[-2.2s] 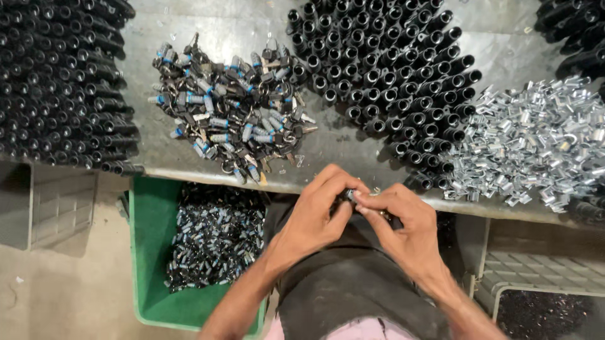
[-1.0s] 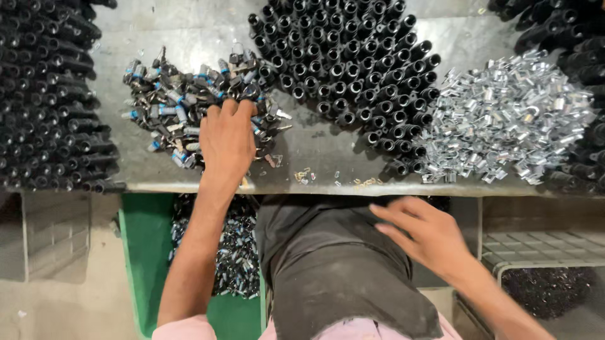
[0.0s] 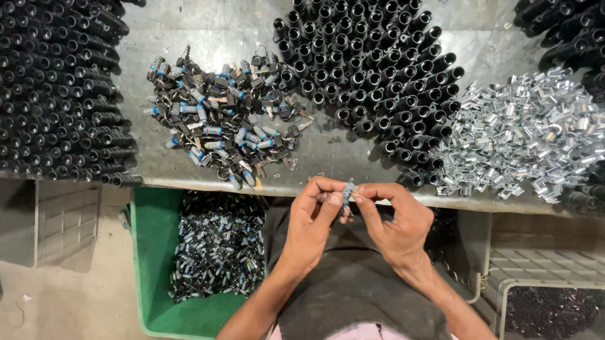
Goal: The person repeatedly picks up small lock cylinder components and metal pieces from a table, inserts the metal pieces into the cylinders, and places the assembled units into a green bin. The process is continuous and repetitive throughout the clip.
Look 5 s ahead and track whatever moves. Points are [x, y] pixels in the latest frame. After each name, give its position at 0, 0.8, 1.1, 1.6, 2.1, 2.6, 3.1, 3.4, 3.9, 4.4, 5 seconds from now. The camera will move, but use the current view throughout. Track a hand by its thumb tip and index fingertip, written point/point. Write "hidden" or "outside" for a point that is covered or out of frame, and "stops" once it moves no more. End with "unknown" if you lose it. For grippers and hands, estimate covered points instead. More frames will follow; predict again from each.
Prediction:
lock cylinder with keys: [347, 194] [391, 185] [376, 193] [362, 210] hidden hidden hidden hidden hidden hidden hidden
black tubular lock housing: [364, 127] [367, 144] [355, 192] [353, 210] hidden hidden hidden hidden hidden hidden hidden
lock cylinder with keys: hidden hidden hidden hidden hidden [284, 130] [286, 160] [339, 188] [359, 193] [377, 198] [380, 177]
black tubular lock housing: hidden hidden [343, 117] [343, 117] [343, 117] [343, 117] [343, 117] [343, 117] [343, 117] [343, 117] [349, 157]
left hand: [341, 195]/[347, 189] [369, 156]/[365, 150] [366, 198]/[371, 184] [345, 213]/[358, 203] [292, 149]/[272, 157] [293, 136]/[276, 130] [291, 158]/[291, 152] [332, 192]/[338, 181] [350, 198]/[354, 192] [370, 204]/[370, 199] [350, 159]/[343, 149]
right hand: [360, 193]/[368, 189] [400, 195]/[387, 177] [383, 197]/[380, 185] [361, 214]/[366, 209] [433, 248]/[431, 228] [366, 208]/[364, 199] [359, 199]/[358, 193] [350, 192]/[358, 185] [367, 197]/[374, 185] [380, 202]/[383, 192] [388, 189]/[374, 168]

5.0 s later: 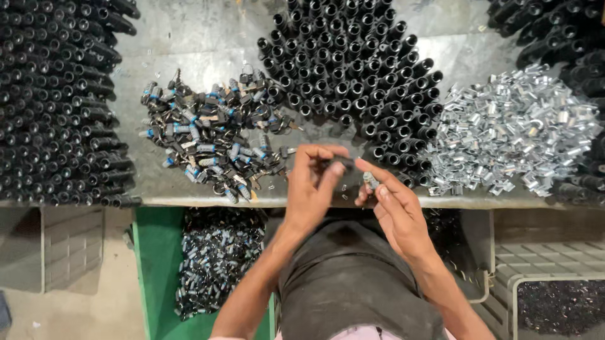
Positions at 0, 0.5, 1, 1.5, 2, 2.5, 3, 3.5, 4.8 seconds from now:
lock cylinder with keys: [371, 182] [378, 212] hidden hidden hidden hidden hidden hidden hidden
black tubular lock housing: [338, 164] [352, 209] hidden hidden hidden hidden hidden hidden hidden
lock cylinder with keys: hidden hidden hidden [267, 150] [347, 198] [375, 207] [405, 193] [381, 211] hidden
black tubular lock housing: hidden hidden hidden hidden hidden hidden [356, 176] [357, 205] hidden
lock cylinder with keys: hidden hidden hidden hidden [305, 180] [305, 180] [305, 180] [305, 180] [315, 190]
left hand: [340, 167]/[331, 157] [345, 204]/[357, 192] [384, 254]/[381, 219] [275, 150]/[262, 144] [339, 204]/[344, 197] [365, 209]/[366, 202] [361, 175]/[365, 162] [356, 203]/[369, 193] [304, 195]/[316, 180]
right hand: [379, 193]/[364, 174] [358, 210]/[365, 200] [425, 247]/[419, 227] [369, 211]/[365, 201] [362, 201]/[365, 195] [381, 208]/[380, 200] [410, 203]/[400, 186] [370, 213]/[373, 203] [444, 258]/[432, 251]

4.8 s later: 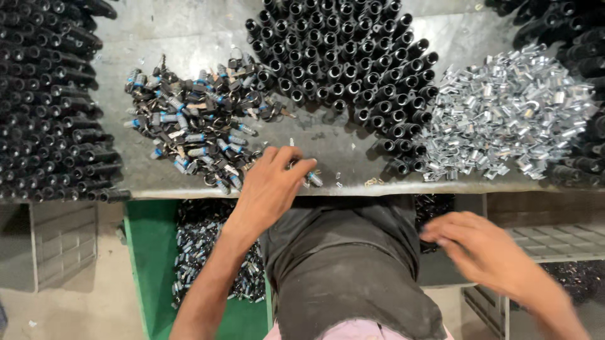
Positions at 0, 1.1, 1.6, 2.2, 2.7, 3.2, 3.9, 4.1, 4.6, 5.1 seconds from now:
lock cylinder with keys: [310, 177] [345, 190] [394, 205] [386, 185] [377, 197] hidden hidden hidden hidden hidden
black tubular lock housing: hidden hidden hidden [354, 183] [358, 197] hidden hidden hidden hidden hidden
lock cylinder with keys: hidden hidden hidden hidden hidden hidden [290, 156] [334, 183] [359, 187] [464, 205]
left hand: [299, 182]/[310, 166] [337, 190]/[349, 187] [374, 186]/[370, 181] [361, 190]/[363, 171] [349, 193]/[358, 184] [347, 219]/[365, 184] [284, 157]/[293, 147] [327, 185]/[331, 177] [351, 192]/[359, 185] [396, 189]/[388, 169]
right hand: [441, 243]/[428, 237] [362, 192]/[364, 184] [404, 196]/[387, 189] [397, 189]/[378, 173] [361, 199]/[368, 190] [425, 224]/[417, 213] [377, 199]/[372, 185] [378, 201]/[375, 193] [368, 190]/[377, 184] [462, 208]/[449, 196]

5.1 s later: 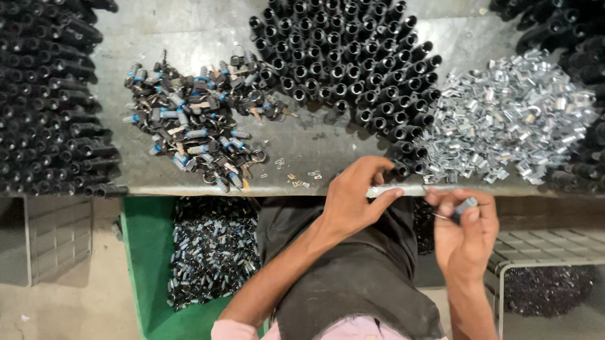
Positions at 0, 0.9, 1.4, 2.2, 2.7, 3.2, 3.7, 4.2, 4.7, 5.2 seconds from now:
lock cylinder with keys: [463, 209] [389, 196] [458, 236] hidden hidden hidden hidden hidden hidden hidden
black tubular lock housing: [394, 173] [369, 197] [439, 260] hidden hidden hidden hidden hidden hidden hidden
lock cylinder with keys: hidden hidden hidden [316, 173] [346, 182] [409, 180] [352, 184] [379, 194] hidden hidden
black tubular lock housing: hidden hidden hidden hidden hidden [366, 127] [337, 184] [362, 195] hidden hidden
left hand: [395, 192]/[388, 171] [363, 198]/[372, 184] [378, 247]/[394, 220] [305, 167]/[321, 160] [336, 185]/[346, 182] [371, 132]/[366, 116] [342, 185]/[355, 166] [355, 196]/[368, 174] [237, 136]/[238, 130] [296, 162]/[310, 156]
right hand: [461, 212]/[448, 199] [373, 198]/[389, 191] [458, 243]/[455, 219] [354, 187]/[354, 181] [357, 186]/[362, 174] [412, 176]/[397, 168] [361, 190]/[360, 177] [367, 200]/[375, 186] [387, 221]/[385, 199] [362, 192]/[360, 185]

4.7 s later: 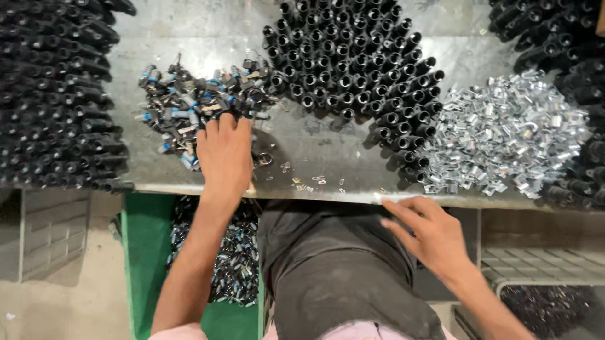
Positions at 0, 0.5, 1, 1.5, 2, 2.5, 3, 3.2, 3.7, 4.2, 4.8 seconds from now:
lock cylinder with keys: hidden [317, 170] [355, 185] [388, 182] [380, 200] hidden hidden hidden hidden hidden hidden
black tubular lock housing: [344, 116] [344, 116] [344, 116] [352, 132] [356, 193] hidden hidden hidden hidden hidden hidden
lock cylinder with keys: hidden hidden hidden hidden hidden hidden hidden [269, 137] [351, 187] [359, 194] [406, 179]
left hand: [247, 138]/[247, 132] [305, 164]/[318, 159] [347, 187]/[350, 186] [358, 139]/[350, 133] [350, 188]/[362, 176] [376, 240]/[386, 210] [255, 123]/[255, 114] [272, 141]/[275, 131] [344, 190]/[349, 185] [347, 189]/[359, 191] [385, 155]/[380, 145]
right hand: [390, 227]/[388, 205] [366, 197]/[365, 190] [361, 187]/[366, 179] [393, 178]/[380, 167] [366, 198]/[370, 186] [402, 228]/[403, 210] [384, 206]/[384, 192] [388, 204]/[388, 197] [365, 190]/[373, 186] [373, 199]/[379, 189] [417, 188]/[404, 169]

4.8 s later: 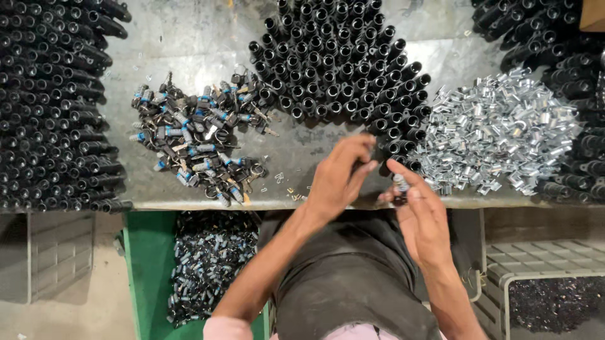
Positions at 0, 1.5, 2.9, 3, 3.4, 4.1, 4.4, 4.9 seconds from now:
lock cylinder with keys: hidden hidden [328, 193] [330, 196] [349, 190] [357, 190] [344, 189] [364, 201]
black tubular lock housing: hidden hidden hidden hidden hidden [303, 146] [321, 190] [346, 200]
left hand: [376, 163]/[370, 153] [239, 125]/[240, 119] [318, 197]/[320, 190] [321, 199]/[321, 191] [340, 193]/[342, 186] [311, 154]/[301, 150] [327, 195]/[322, 177] [334, 204]/[342, 185]
right hand: [410, 194]/[397, 175] [328, 229]/[323, 212] [336, 198]/[340, 191] [337, 201]/[342, 191] [361, 198]/[364, 193] [359, 185]/[346, 179] [350, 196]/[344, 174] [343, 204]/[357, 192]

